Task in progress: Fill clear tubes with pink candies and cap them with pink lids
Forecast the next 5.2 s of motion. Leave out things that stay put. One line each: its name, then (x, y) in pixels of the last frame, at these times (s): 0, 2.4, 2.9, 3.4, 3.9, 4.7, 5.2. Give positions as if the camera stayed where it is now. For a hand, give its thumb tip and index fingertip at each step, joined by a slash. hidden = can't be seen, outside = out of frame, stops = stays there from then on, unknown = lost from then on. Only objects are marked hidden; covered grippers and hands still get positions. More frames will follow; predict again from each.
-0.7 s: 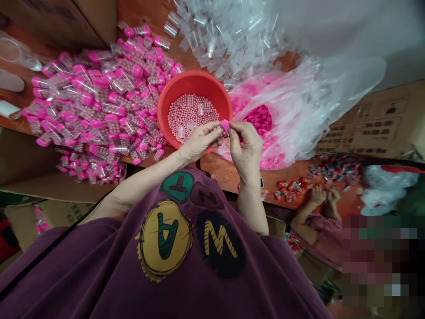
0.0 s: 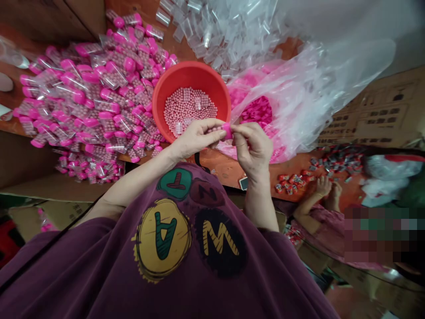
clear plastic tube: hidden (185, 92) (193, 93) (210, 125) (220, 121) (214, 133) (180, 129)
left hand: (234, 130)/(229, 135) (186, 94)/(187, 94) (194, 94)/(192, 90) (220, 122)/(215, 124) (217, 131)/(223, 116) (218, 126)/(221, 127) (181, 121)/(184, 122)
right hand: (237, 133)/(229, 126) (186, 90)/(184, 95) (198, 85)/(198, 92) unknown

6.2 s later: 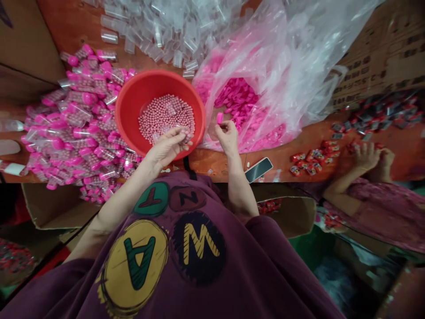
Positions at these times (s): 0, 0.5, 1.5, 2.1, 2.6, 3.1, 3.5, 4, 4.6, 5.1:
clear plastic tube: (183, 139) (168, 134) (165, 144) (166, 161) (119, 146) hidden hidden hidden hidden hidden
pink lid: (220, 119) (173, 126) (164, 139) (176, 163) (126, 140) hidden hidden hidden hidden hidden
clear plastic tube: hidden hidden hidden hidden hidden (168, 110) (172, 113) (162, 118) (166, 121) (161, 133)
pink lid: hidden hidden hidden hidden hidden hidden hidden hidden (228, 123) (166, 117)
left hand: (189, 133)/(187, 130) (171, 134)/(171, 125) (167, 135)/(169, 133) (176, 164)/(175, 163) (123, 144)/(124, 139) (170, 111)/(166, 105) (172, 113)/(171, 109) (172, 118)/(164, 110) (166, 128)/(166, 109) (160, 135)/(161, 120)
right hand: (216, 124)/(218, 123) (180, 134)/(170, 123) (172, 146)/(164, 142) (165, 126)/(147, 122) (169, 139)/(169, 136) (180, 115)/(178, 114) (174, 110)/(177, 110) (231, 122)/(229, 122) (227, 121)/(228, 119) (169, 124)/(169, 106)

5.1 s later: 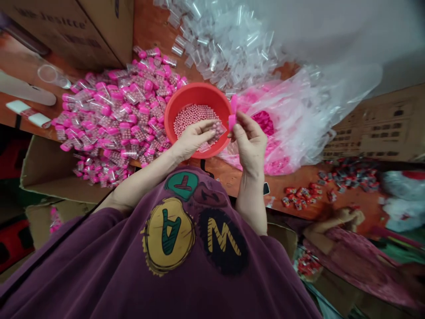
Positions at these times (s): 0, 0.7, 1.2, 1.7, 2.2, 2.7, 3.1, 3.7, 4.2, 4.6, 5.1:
clear plastic tube: (216, 130) (213, 135) (217, 141) (214, 153) (220, 159) (169, 126) hidden hidden hidden hidden hidden
pink lid: (232, 119) (221, 130) (225, 137) (224, 150) (227, 158) (176, 120) hidden hidden hidden hidden hidden
clear plastic tube: hidden hidden hidden hidden hidden hidden (197, 117) (207, 118) (215, 119) (213, 124) (213, 130)
pink lid: hidden hidden hidden hidden hidden hidden hidden hidden (247, 130) (245, 135) (243, 120)
pink lid: hidden hidden hidden hidden hidden hidden hidden hidden (230, 141) (229, 142) (235, 133)
left hand: (219, 131)/(219, 121) (222, 132)/(222, 128) (226, 139)/(226, 138) (223, 149)/(220, 152) (227, 152)/(227, 156) (176, 124)/(174, 121) (199, 116)/(199, 113) unknown
right hand: (235, 124)/(236, 113) (225, 136)/(218, 127) (239, 126)/(224, 126) (224, 101)/(210, 116) (231, 114)/(216, 119) (227, 131)/(219, 138) (220, 136)/(215, 140) (243, 148)/(241, 148) (247, 131)/(246, 132) (248, 132)/(244, 135) (240, 122)/(245, 113)

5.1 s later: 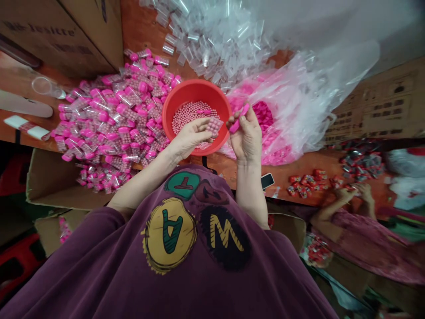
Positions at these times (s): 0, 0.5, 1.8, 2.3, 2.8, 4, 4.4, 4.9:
clear plastic tube: (213, 126) (209, 132) (205, 138) (216, 148) (214, 145) hidden hidden hidden
pink lid: (243, 112) (220, 122) (214, 138) (226, 149) (223, 144) (145, 112) hidden hidden
pink lid: (234, 127) (202, 112) stops
left hand: (214, 134)/(216, 120) (215, 133)/(212, 127) (218, 140)/(214, 136) (226, 149)/(220, 145) (227, 149)/(220, 145) (142, 120)/(139, 111) (170, 129)/(163, 122) (174, 131)/(166, 123)
right hand: (239, 114)/(243, 105) (224, 123)/(232, 115) (216, 142)/(209, 139) (250, 111)/(219, 113) (242, 105)/(215, 110) (210, 112)/(208, 106) (195, 131)/(193, 129) (200, 128)/(199, 122)

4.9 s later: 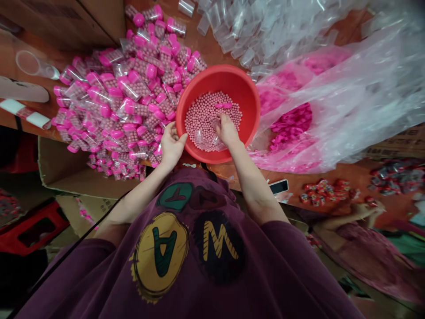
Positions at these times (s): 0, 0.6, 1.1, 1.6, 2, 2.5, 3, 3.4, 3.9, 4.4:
red plastic bowl: (218, 113) (210, 114) stops
pink lid: (224, 106) (224, 106) (224, 106) (224, 106) (224, 106) (224, 106) (224, 106) (219, 104) (213, 116) (217, 137)
clear plastic tube: (218, 122) (216, 118) (198, 123) (206, 132) (205, 136) (205, 136) (207, 137) (206, 131) (209, 125) (214, 145)
left hand: (186, 133)/(177, 122) (183, 131)/(171, 121) (183, 127)/(179, 116) (202, 134)/(212, 128) (205, 138)/(210, 131) (207, 140)/(211, 132) (206, 143)/(208, 140) (205, 130)/(206, 124) (215, 126)/(215, 116) (225, 140)/(223, 139)
right hand: (217, 126)/(216, 117) (217, 120)/(211, 118) (189, 126)/(192, 115) (214, 134)/(207, 124) (206, 144)/(206, 140) (207, 140)/(211, 135) (210, 134)/(208, 133) (227, 110)/(223, 107) (216, 123)/(213, 115) (222, 151)/(214, 134)

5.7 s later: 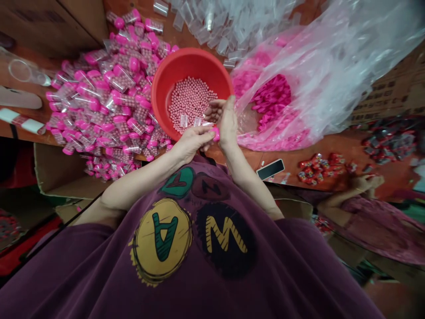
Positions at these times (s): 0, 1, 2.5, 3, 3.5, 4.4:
clear plastic tube: hidden (184, 118) (179, 116) (192, 110) (194, 119) (198, 117)
left hand: (220, 132)/(218, 135) (145, 114)/(134, 107) (165, 110)/(161, 103) (189, 108)/(190, 107) (191, 115)/(197, 114) (194, 117)/(198, 114)
right hand: (235, 95)/(208, 103) (187, 122)/(178, 120) (178, 121)/(173, 114) (192, 118)/(194, 101) (194, 126)/(200, 121) (199, 124)/(199, 120)

